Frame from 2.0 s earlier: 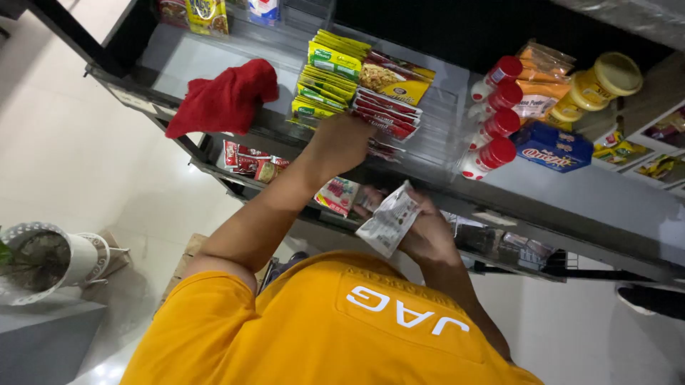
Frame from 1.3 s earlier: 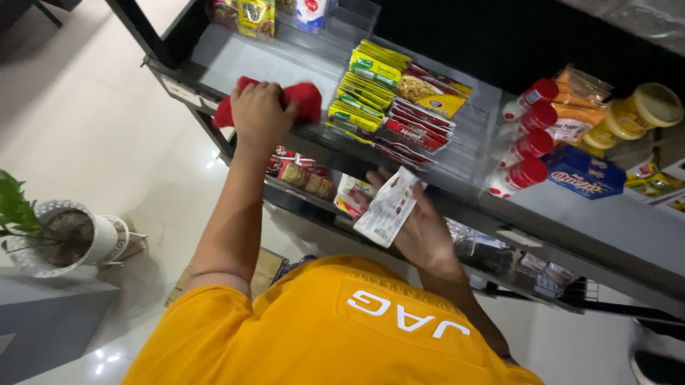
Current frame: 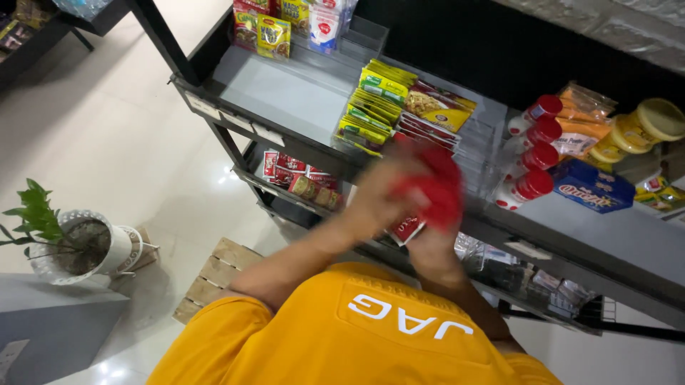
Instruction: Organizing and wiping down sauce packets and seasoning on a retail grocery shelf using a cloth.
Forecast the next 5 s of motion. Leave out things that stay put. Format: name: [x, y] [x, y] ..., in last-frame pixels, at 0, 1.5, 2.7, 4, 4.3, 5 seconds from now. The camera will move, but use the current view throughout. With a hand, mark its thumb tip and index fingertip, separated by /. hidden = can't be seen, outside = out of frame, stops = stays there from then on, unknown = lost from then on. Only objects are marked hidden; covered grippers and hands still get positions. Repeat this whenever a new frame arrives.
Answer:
red cloth: [430, 184] [255, 109] stops
single oyster sauce sachet: [407, 225] [447, 213] [419, 165] hidden hidden hidden
left hand: [426, 208]/[431, 179] [409, 215]/[409, 198] [405, 158]/[401, 157] [263, 244]/[263, 241] [253, 254]/[250, 255] [255, 243]/[254, 243]
right hand: [415, 196]/[422, 154] [514, 194]/[453, 165] [424, 177]/[434, 164] [281, 190]/[275, 186] [268, 177]/[274, 154] [314, 162]/[308, 156]

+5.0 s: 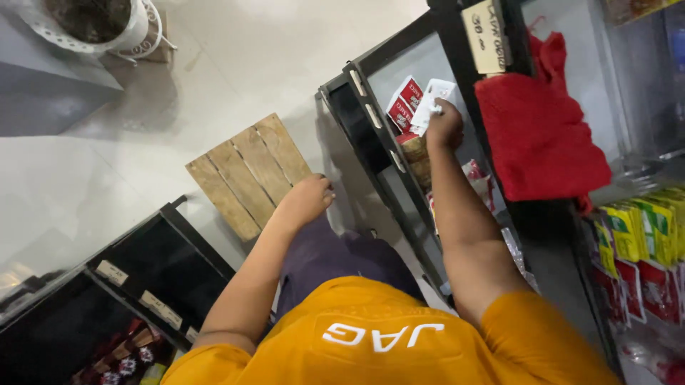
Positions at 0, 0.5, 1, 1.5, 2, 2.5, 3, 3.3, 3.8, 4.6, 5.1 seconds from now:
red cloth: [538, 130] [538, 130] [539, 182] outside [654, 383] outside [518, 143] [519, 156] stops
single oyster sauce sachet: [432, 105] [422, 185] [530, 359] [558, 368] [582, 375] [596, 382] outside outside [626, 326] [612, 349] hidden
left hand: [331, 196]/[327, 190] [407, 181]/[408, 160] [532, 215]/[559, 172] outside outside outside [533, 192]/[542, 158] outside [617, 300]/[647, 305] [610, 316]/[626, 322] [367, 152]/[368, 143]
right hand: [437, 113]/[436, 100] [412, 193]/[427, 185] outside/[533, 319] [536, 338]/[556, 310] [592, 374]/[609, 374] outside/[622, 363] outside/[671, 374] outside [615, 344]/[637, 351] [622, 369]/[631, 375] [416, 235]/[413, 227]

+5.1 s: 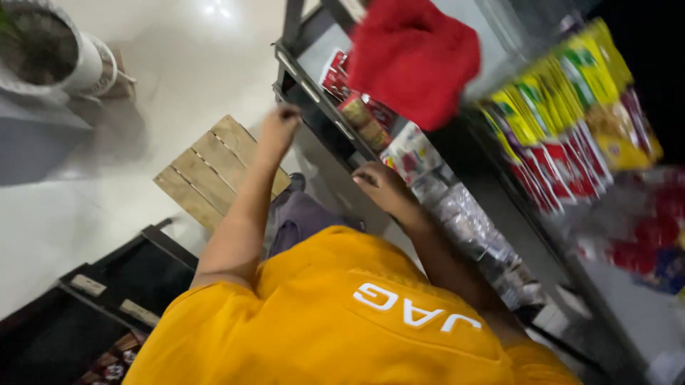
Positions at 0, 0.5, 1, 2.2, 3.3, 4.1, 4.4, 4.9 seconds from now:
strip of oyster sauce sachets: [340, 75] [344, 83] [349, 81] [238, 131] [218, 221] [105, 253] [110, 236] [96, 178]
left hand: [298, 119]/[299, 112] [264, 150]/[263, 148] [253, 152]/[255, 151] [246, 140]/[258, 129] [167, 228]/[177, 190] [120, 186]/[135, 157] [87, 177]/[104, 149] outside/[17, 150]
right hand: [357, 176]/[355, 172] [318, 77]/[309, 64] [367, 57]/[364, 55] [294, 167]/[296, 131] [313, 231]/[264, 173] [165, 315]/[92, 208] [180, 267]/[94, 181] [229, 183]/[119, 76]

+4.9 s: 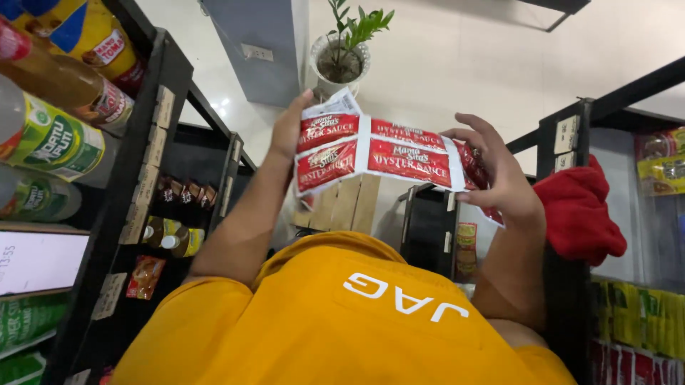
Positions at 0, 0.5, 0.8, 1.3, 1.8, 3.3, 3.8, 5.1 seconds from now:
strip of oyster sauce sachets: [375, 150] [355, 161] [354, 169] [363, 180] [377, 200] [372, 213] [374, 208] [383, 183]
left hand: [316, 96]/[322, 109] [350, 106]/[348, 109] [363, 119]/[348, 124] [383, 131]/[384, 149] [371, 161]/[387, 169] [394, 186]/[395, 187] [398, 173]/[400, 176] [378, 126]/[379, 113]
right hand: [446, 214]/[452, 119] [410, 181]/[404, 166] [395, 175]/[398, 165] [389, 168]/[389, 159] [399, 180]/[396, 171] [403, 190]/[403, 191] [408, 185]/[406, 180] [407, 178]/[401, 175]

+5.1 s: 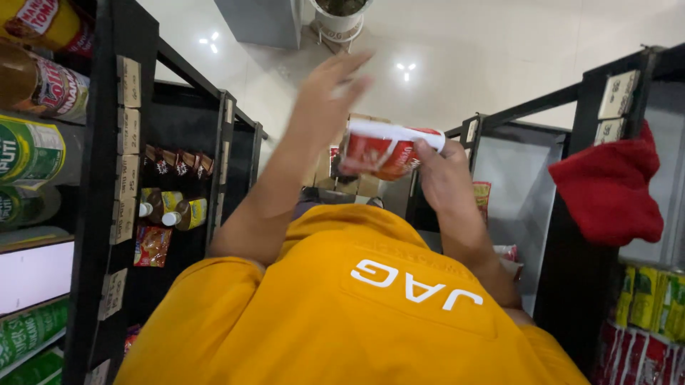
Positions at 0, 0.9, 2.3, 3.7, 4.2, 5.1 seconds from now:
strip of oyster sauce sachets: [387, 150] [356, 160] [367, 212] [387, 152] [350, 111] [384, 168]
left hand: [375, 84]/[374, 64] [358, 116]/[359, 115] [378, 188]/[386, 178] [357, 110]/[379, 122] [336, 78]/[339, 81] [388, 158]/[393, 143]
right hand: [416, 141]/[408, 137] [410, 182]/[413, 185] [391, 184]/[401, 180] [425, 152]/[426, 145] [396, 189]/[390, 180] [399, 156]/[405, 149]

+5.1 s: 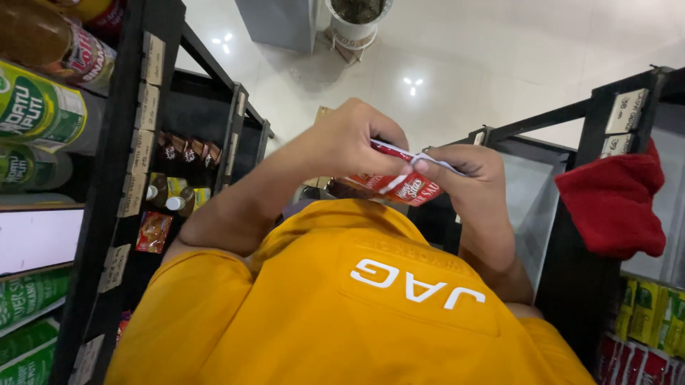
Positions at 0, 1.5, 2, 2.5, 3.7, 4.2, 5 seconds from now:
strip of oyster sauce sachets: [398, 176] [415, 147] [400, 144] [403, 134] [411, 135] [401, 136] [397, 148]
left hand: [404, 167]/[410, 154] [418, 146]/[402, 142] [395, 122]/[385, 108] [400, 146]/[390, 124] [407, 162]/[395, 133] [401, 149]/[393, 136] [399, 124]/[386, 122]
right hand: [413, 167]/[420, 161] [420, 141]/[434, 134] [408, 158]/[428, 123] [398, 156]/[411, 149] [424, 128]/[434, 127] [395, 158]/[416, 140] [419, 131]/[429, 131]

